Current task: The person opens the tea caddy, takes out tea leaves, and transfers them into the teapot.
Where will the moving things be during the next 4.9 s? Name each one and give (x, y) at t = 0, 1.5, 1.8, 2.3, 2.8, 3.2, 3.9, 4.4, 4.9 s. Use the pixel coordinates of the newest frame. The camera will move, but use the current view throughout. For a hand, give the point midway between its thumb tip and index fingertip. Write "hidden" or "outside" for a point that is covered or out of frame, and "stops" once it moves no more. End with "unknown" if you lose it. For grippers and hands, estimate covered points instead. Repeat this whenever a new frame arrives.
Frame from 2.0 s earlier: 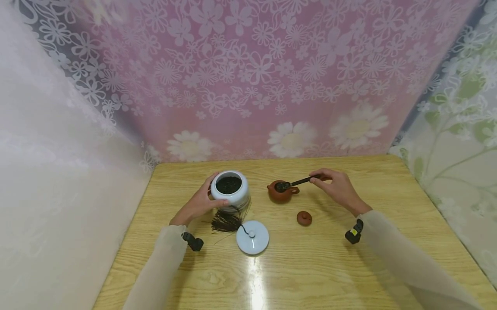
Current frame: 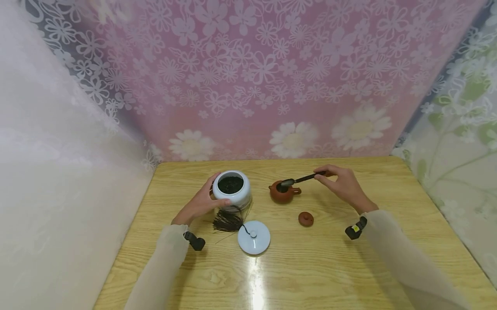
dark wooden tea scoop: (303, 179) (258, 169) (252, 170) (246, 172) (243, 176) (245, 177) (247, 177) (250, 174) (262, 170)
right hand: (319, 174) (271, 166) (263, 166) (254, 171) (248, 178) (248, 179) (256, 174) (265, 170) (277, 166)

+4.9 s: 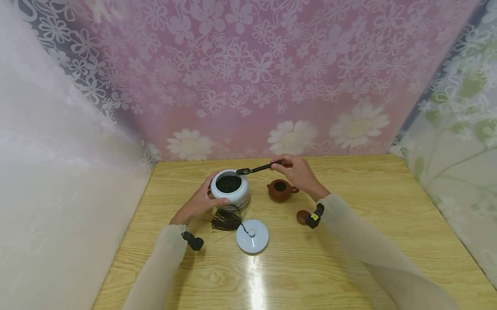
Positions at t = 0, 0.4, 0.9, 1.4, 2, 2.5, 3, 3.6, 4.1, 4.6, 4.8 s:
dark wooden tea scoop: (259, 169) (272, 167) (291, 173) (302, 179) (299, 178) (297, 177) (298, 176) (304, 180) (316, 178) (332, 179) (334, 181)
right hand: (275, 165) (288, 165) (307, 170) (316, 175) (313, 174) (310, 174) (312, 173) (319, 177) (333, 177) (347, 180) (349, 182)

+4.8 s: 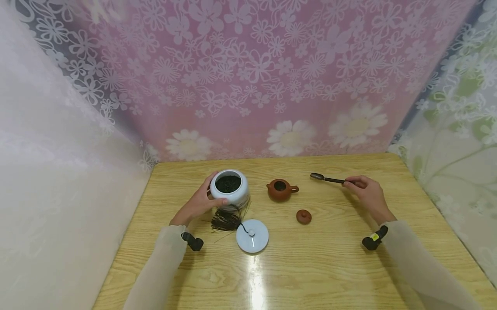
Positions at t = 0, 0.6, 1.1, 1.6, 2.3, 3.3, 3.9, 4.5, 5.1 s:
right hand: (348, 181) (348, 186) (346, 191) (346, 193) (346, 187) (318, 180) (309, 192) (305, 205) (304, 213)

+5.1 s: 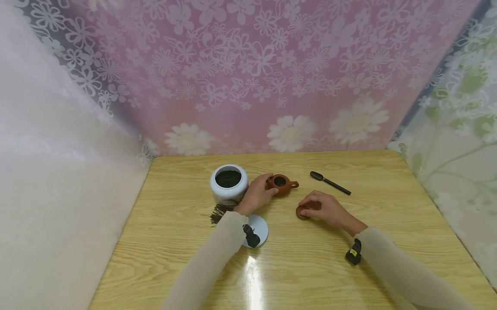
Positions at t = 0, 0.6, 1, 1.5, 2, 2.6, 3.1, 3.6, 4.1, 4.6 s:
small brown clay teapot lid: (303, 212) (300, 197) (291, 182) (281, 181) stops
left hand: (280, 180) (281, 180) (280, 181) (280, 181) (280, 181) (280, 180) (272, 164) (239, 161) (229, 173) (228, 177)
right hand: (304, 209) (303, 195) (294, 181) (285, 178) (283, 179) (284, 175) (278, 173) (259, 197) (253, 220) (254, 229)

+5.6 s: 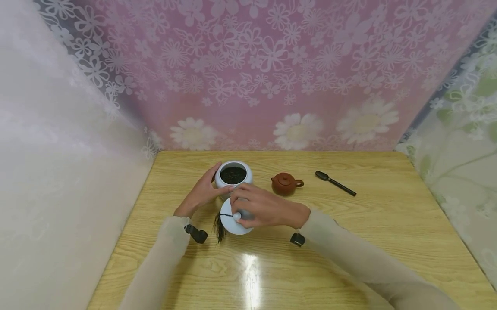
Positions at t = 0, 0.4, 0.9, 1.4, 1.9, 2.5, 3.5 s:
pale blue tea caddy lid with tassel: (238, 216) (233, 194) (233, 175) stops
right hand: (241, 216) (237, 194) (236, 172) (233, 169) (236, 168) (231, 168) (230, 168)

